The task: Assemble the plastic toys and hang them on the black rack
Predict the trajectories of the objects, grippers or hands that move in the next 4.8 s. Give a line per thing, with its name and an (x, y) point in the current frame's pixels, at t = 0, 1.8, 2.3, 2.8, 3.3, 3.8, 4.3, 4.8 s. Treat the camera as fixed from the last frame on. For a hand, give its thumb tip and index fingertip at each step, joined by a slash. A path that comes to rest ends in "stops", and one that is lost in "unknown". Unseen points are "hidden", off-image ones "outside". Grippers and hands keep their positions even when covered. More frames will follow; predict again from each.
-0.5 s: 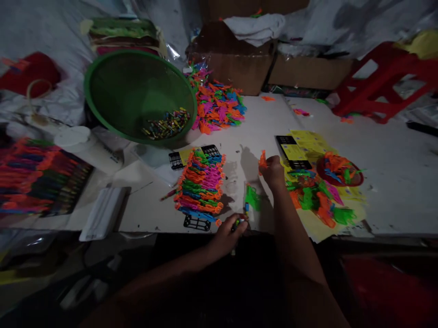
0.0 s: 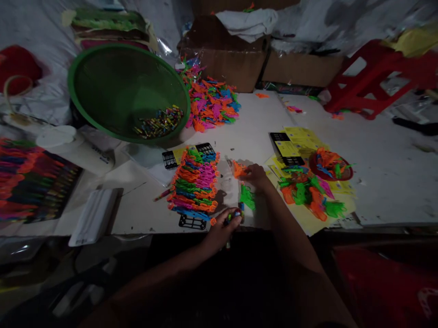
orange toy gun: (237, 169) (248, 187) stops
pink toy gun: hidden hidden (233, 135) (246, 158) (257, 163) (246, 197) (239, 214) (240, 211)
orange toy gun: hidden hidden (225, 139) (227, 166) stops
green toy gun: hidden (227, 117) (226, 134) (238, 144) (256, 158) stops
bunch of pen barrels: (232, 220) hidden hidden hidden (228, 220) (232, 210) (231, 214) (229, 217)
right hand: (241, 175)/(246, 172) (230, 126)/(229, 115) (228, 144)/(228, 136) (244, 159)/(245, 154) (256, 169)/(254, 162) (248, 200)/(249, 187) (253, 198)/(253, 199) (233, 218)/(239, 207)

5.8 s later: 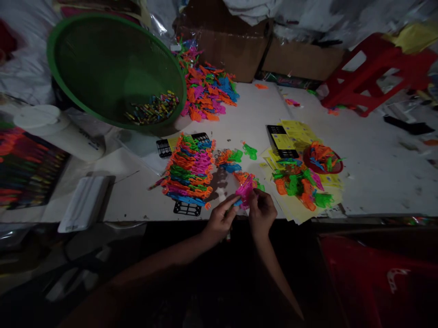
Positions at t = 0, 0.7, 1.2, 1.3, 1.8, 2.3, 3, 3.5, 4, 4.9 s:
pink toy gun: (245, 190) (245, 192) hidden hidden hidden (263, 179) stops
blue toy gun: (232, 168) (232, 168) (232, 168) (232, 168) (244, 156) (249, 181) (247, 181) (257, 166) stops
orange toy gun: (223, 158) (223, 158) (223, 158) (223, 158) (223, 158) (223, 158) (223, 158) (222, 155) (221, 157) (254, 193)
bunch of pen barrels: (233, 210) (228, 206) (224, 210) (229, 204) (228, 203) (228, 203) (232, 197) (229, 207) hidden hidden
left hand: (237, 205)/(238, 194) (233, 202)/(234, 191) (227, 191)/(228, 193) (227, 187)/(230, 194) (235, 194)/(235, 192) (232, 188)/(237, 187) (235, 190)/(236, 188) (224, 181)/(228, 185) (229, 200)/(231, 192) (219, 201)/(226, 196)
right hand: (254, 194)/(254, 191) (252, 197)/(252, 193) (255, 165)/(260, 162) (238, 163)/(243, 161) (248, 160)/(251, 162) (253, 189)/(261, 190) (249, 188)/(254, 187) (227, 152)/(227, 150) (218, 160)/(221, 149) (258, 188)/(251, 187)

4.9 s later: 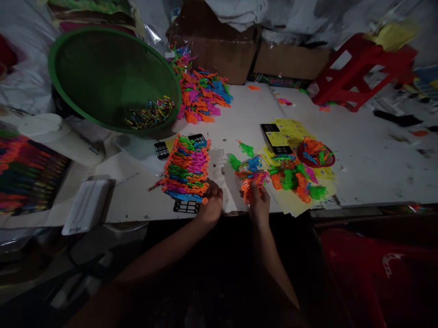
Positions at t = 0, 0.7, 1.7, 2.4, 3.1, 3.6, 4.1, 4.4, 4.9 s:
pink toy gun: (261, 177) (261, 177) (258, 169) (236, 218) (215, 198) (214, 198) (212, 200) (213, 202) (214, 197)
orange toy gun: (249, 188) (243, 197) (182, 237) (150, 218) (184, 203) (187, 202) (190, 201) stops
left hand: (217, 198)/(224, 194) (235, 202)/(234, 194) (181, 234)/(184, 226) (163, 210)/(166, 205) (185, 206)/(186, 204) (187, 205)/(184, 203) (186, 205)/(185, 207) (186, 205)/(185, 209) (189, 206)/(184, 203)
right hand: (253, 183)/(247, 183) (248, 191)/(242, 190) (240, 174)/(244, 174) (211, 215)/(211, 212) (205, 203)/(209, 207) (206, 203)/(207, 207) (204, 203)/(204, 203) (204, 204)/(204, 201) (206, 202)/(208, 201)

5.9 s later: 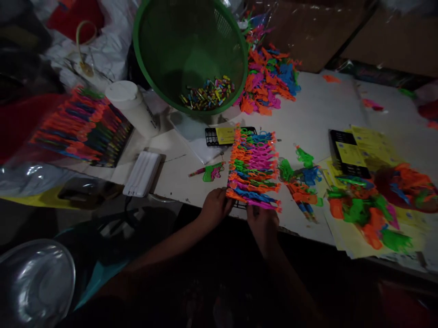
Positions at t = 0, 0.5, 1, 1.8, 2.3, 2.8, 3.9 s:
black rack of colorful toys: (254, 169) (262, 160) (263, 149) (263, 149) (263, 149) (263, 149) (264, 161)
orange toy gun: (300, 192) (300, 192) (302, 196) (282, 193) (275, 189) (269, 181) (268, 198)
pink toy gun: (262, 205) (268, 191) (270, 177) (270, 177) (270, 177) (270, 177) (270, 192)
orange toy gun: (236, 197) (243, 186) (246, 173) hidden hidden hidden hidden
green toy gun with pen barrel: (209, 172) (209, 172) (210, 167) (243, 179) (237, 177) (239, 175) (243, 190)
left hand: (232, 197)/(231, 195) (234, 190)/(233, 184) (205, 175)/(200, 177) (242, 183)/(238, 183) (239, 182)/(234, 180) (241, 179)/(236, 179) (241, 191)/(234, 196)
right hand: (250, 202)/(251, 202) (255, 190)/(255, 192) (298, 209)/(306, 207) (270, 193)/(266, 189) (264, 190)/(261, 186) (260, 184)/(259, 183) (260, 197)/(257, 198)

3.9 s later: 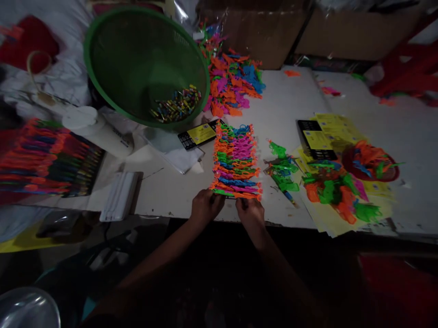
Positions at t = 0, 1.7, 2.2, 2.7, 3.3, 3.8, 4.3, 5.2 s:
black rack of colorful toys: (236, 161) (232, 186) (232, 185) (230, 196) stops
clear plastic bag: (174, 151) (172, 152) (159, 143) (133, 124) (280, 20) (245, 69) (230, 70) outside
left hand: (221, 194)/(216, 199) (162, 153)/(158, 159) unknown
right hand: (240, 196)/(240, 197) (239, 219)/(237, 215) (237, 215)/(240, 210) (250, 229)/(247, 216) (331, 153)/(331, 120) (281, 140)/(282, 114) (291, 108)/(289, 122) unknown

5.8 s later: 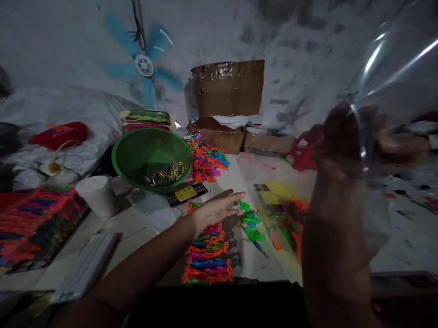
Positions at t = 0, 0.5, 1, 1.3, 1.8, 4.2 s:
black rack of colorful toys: (208, 248) (208, 248) (208, 248) (208, 248) (208, 248) (202, 259)
clear plastic bag: (271, 186) (272, 192) (221, 184) (221, 155) (202, 182) (203, 206)
left hand: (244, 195)/(241, 194) (228, 197)/(221, 202) (202, 159)/(194, 172) (194, 165)/(192, 165) (181, 181)/(180, 186) (184, 221)/(184, 232)

